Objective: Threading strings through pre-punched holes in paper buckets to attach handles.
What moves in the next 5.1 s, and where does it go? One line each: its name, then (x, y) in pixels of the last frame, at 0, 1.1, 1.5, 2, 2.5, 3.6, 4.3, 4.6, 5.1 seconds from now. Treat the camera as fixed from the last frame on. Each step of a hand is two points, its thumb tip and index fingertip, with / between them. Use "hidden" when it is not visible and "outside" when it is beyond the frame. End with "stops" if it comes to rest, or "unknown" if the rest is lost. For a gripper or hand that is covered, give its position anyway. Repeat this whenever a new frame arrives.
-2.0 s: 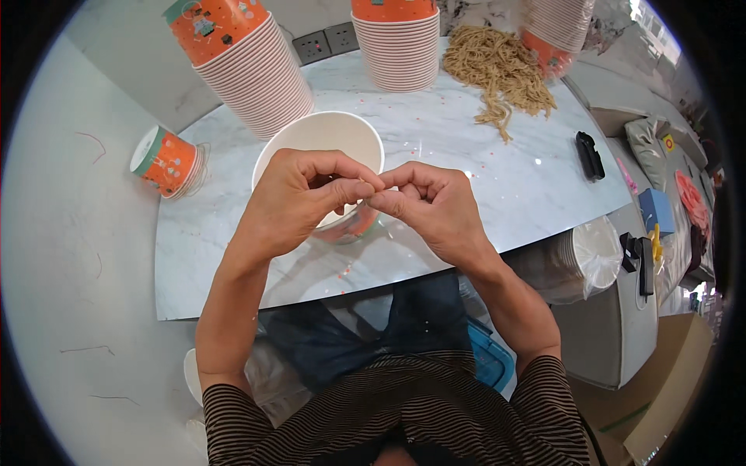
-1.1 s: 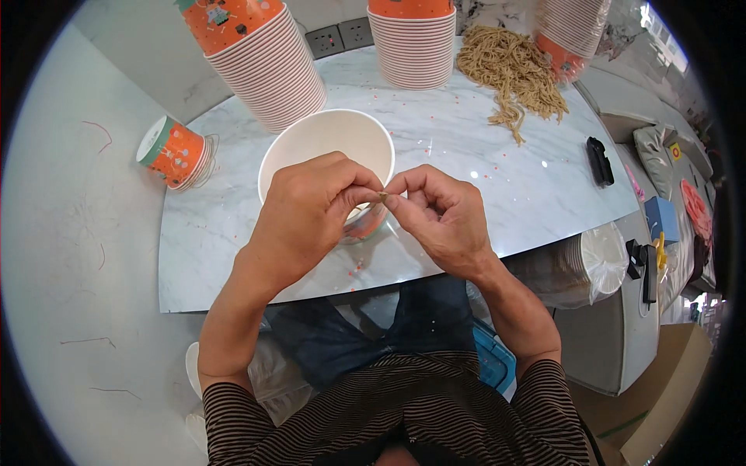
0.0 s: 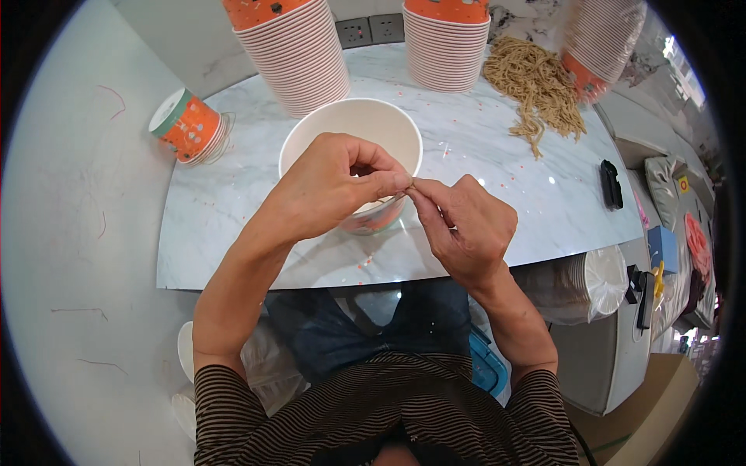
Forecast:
orange paper bucket: (353, 161) (368, 148) (356, 148) (358, 149) (370, 127) (355, 136) (318, 162) (307, 183) (282, 208)
tan twine string: (409, 186) (426, 180) (429, 188) (442, 198) (471, 189) (445, 177) (423, 205) (387, 179) (377, 182)
left hand: (406, 181)/(396, 189) (384, 155)/(387, 144) (395, 189)/(406, 170) (395, 188)/(403, 177) (419, 184)/(435, 150) (375, 150)/(381, 128) (277, 206)/(289, 199) (228, 205)/(250, 191) (401, 240)/(407, 210)
right hand: (414, 198)/(419, 183) (439, 189)/(438, 184) (447, 186)/(439, 191) (450, 193)/(446, 196) (483, 189)/(477, 195) (476, 197)/(463, 186) (552, 221)/(539, 216) (527, 187)/(520, 136) (521, 113)/(475, 104)

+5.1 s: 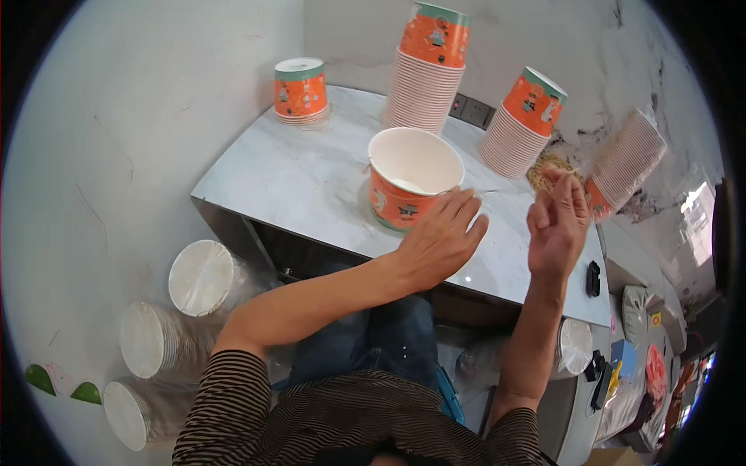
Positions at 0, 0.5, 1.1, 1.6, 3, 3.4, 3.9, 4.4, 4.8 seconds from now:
orange paper bucket: (413, 177) (400, 185) (400, 171) (399, 170) (397, 176) (400, 173) (405, 173) stops
tan twine string: (480, 191) (458, 181) (435, 171) (427, 172) (429, 180) (435, 168) (444, 177) (437, 177) (441, 171)
left hand: (467, 240)/(481, 220) (376, 210)/(396, 202) (408, 212)/(418, 188) (400, 208)/(410, 183) (412, 196)/(417, 195) (424, 166)/(426, 172) (420, 182)/(414, 182) (426, 186)/(421, 191) (432, 179)/(425, 186)
right hand: (568, 178)/(549, 169) (530, 133)/(516, 132) (447, 219)/(443, 217) (435, 223)/(436, 215) (429, 215)/(430, 208) (428, 213)/(429, 206) (447, 208)/(445, 195) (449, 186)/(448, 179) (434, 201)/(436, 185)

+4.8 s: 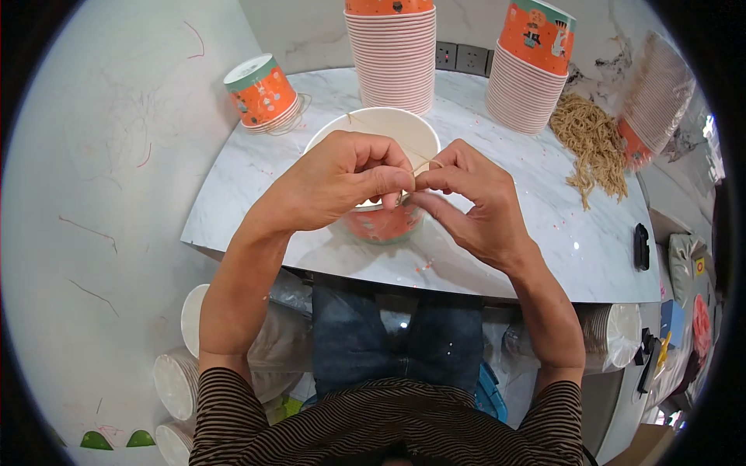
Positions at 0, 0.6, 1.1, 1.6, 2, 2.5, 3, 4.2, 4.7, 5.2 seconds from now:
orange paper bucket: (375, 175) (372, 175) (379, 162) (381, 165) (366, 170) (370, 173) (371, 176) (374, 177) (382, 178) (392, 176)
tan twine string: (420, 161) (428, 164) (410, 148) (406, 154) (384, 149) (396, 161) (397, 162) (402, 164) (420, 169) (439, 162)
left hand: (407, 178)/(403, 189) (403, 223)/(419, 158) (407, 206)/(429, 186) (381, 200)/(396, 192) (378, 207)/(390, 203) (377, 206)/(385, 200) (380, 205)/(383, 198) (393, 209)/(388, 211) (397, 217)/(398, 199) (389, 216)/(395, 192)
right hand: (420, 204)/(417, 183) (426, 214)/(422, 204) (429, 213)/(432, 206) (414, 199)/(406, 179) (403, 211)/(398, 197) (407, 214)/(404, 207) (405, 219)/(410, 214) (415, 233)/(416, 217) (420, 218)/(423, 213) (442, 212)/(446, 211)

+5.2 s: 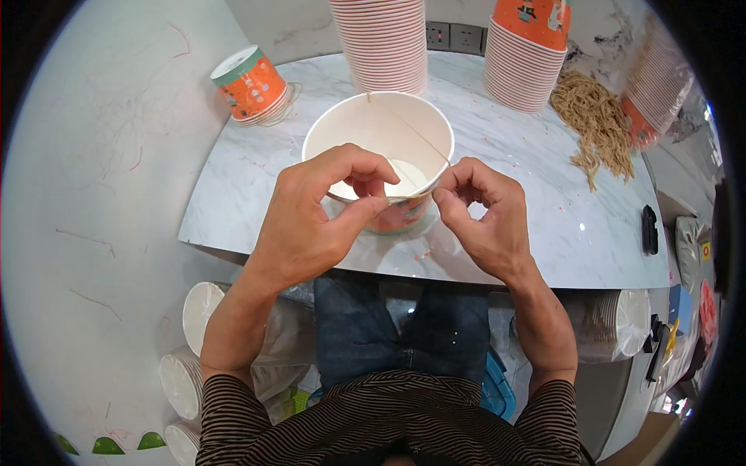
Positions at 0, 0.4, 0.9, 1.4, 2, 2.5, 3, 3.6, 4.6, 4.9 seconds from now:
orange paper bucket: (380, 161) (380, 154) (406, 159) (405, 149) (403, 148) (379, 160) (311, 94) (228, 57) (245, 80) (245, 80)
tan twine string: (430, 143) (427, 140) (457, 154) (464, 144) (454, 149) (412, 150) (323, 91) (267, 62) hidden hidden
left hand: (379, 204)/(383, 178) (397, 206)/(401, 172) (401, 201)/(411, 194) (387, 188)/(396, 171) (402, 195)/(422, 179) (339, 133)/(354, 112) (248, 140)/(250, 139) (264, 156)/(253, 143) (267, 156)/(259, 148) (248, 159)/(244, 150)
right hand: (437, 197)/(441, 195) (442, 182)/(441, 183) (457, 194)/(456, 188) (453, 220)/(443, 210) (434, 226)/(411, 207) (448, 216)/(445, 150) (377, 49)/(376, 40) (255, 13)/(265, 19) (274, 43)/(289, 56) (359, 156)/(362, 153)

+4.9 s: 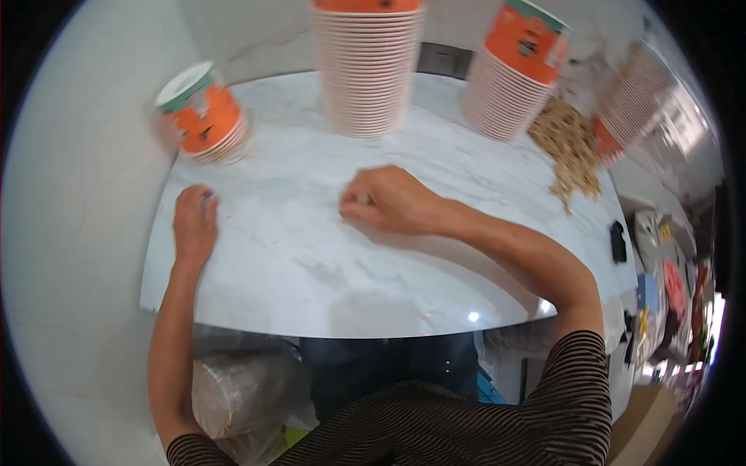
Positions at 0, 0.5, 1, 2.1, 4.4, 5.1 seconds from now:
orange paper bucket: (528, 42) (531, 43) (524, 44) (565, 53) (434, 192) (434, 192)
left hand: (213, 201)/(208, 191) (318, 178)/(324, 155) (513, 108)/(527, 93) (570, 93)/(553, 26) (422, 321)/(416, 326) (394, 205)/(408, 181)
right hand: (348, 205)/(349, 198) (554, 30)/(554, 25) (540, 15)/(541, 15) (631, 61)/(625, 72) (453, 317)/(448, 309) (464, 294)/(458, 294)

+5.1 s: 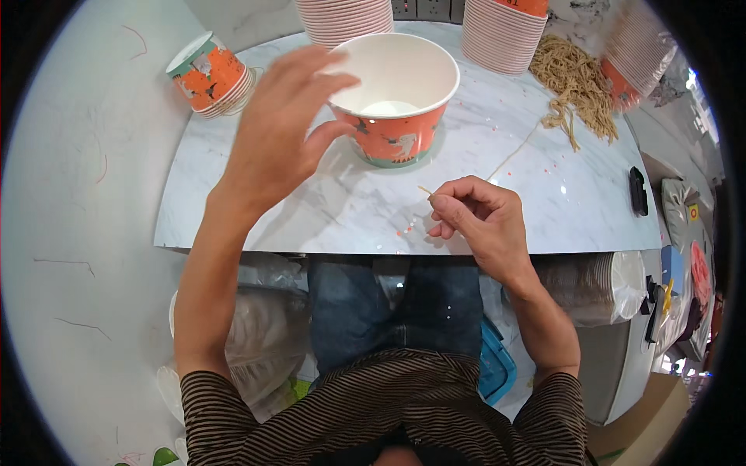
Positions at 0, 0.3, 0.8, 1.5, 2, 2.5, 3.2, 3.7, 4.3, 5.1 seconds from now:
orange paper bucket: (393, 99) (363, 118) (366, 120) (364, 120) (361, 123) (353, 129) (334, 125) (311, 139) (304, 143) (296, 162)
tan twine string: (494, 174) (503, 166) (507, 161) (506, 160) (506, 158) (509, 156) (476, 154) (451, 168) (422, 172) (392, 160)
left hand: (341, 106)/(341, 78) (376, 162)/(388, 122) (384, 169)/(393, 120) (385, 173)/(393, 121) (380, 138)/(404, 119) (386, 151)/(388, 149) (423, 132)/(424, 132) (415, 149)/(405, 149) (405, 140)/(395, 142) (384, 172)/(389, 151)
right hand: (435, 203)/(430, 205) (437, 190)/(441, 193) (431, 175)/(435, 177) (424, 172)/(426, 172) (420, 165)/(419, 164) (416, 166)/(416, 162) (394, 182)/(393, 180) (453, 141)/(455, 136) (417, 157)/(416, 154) (409, 161)/(397, 166)

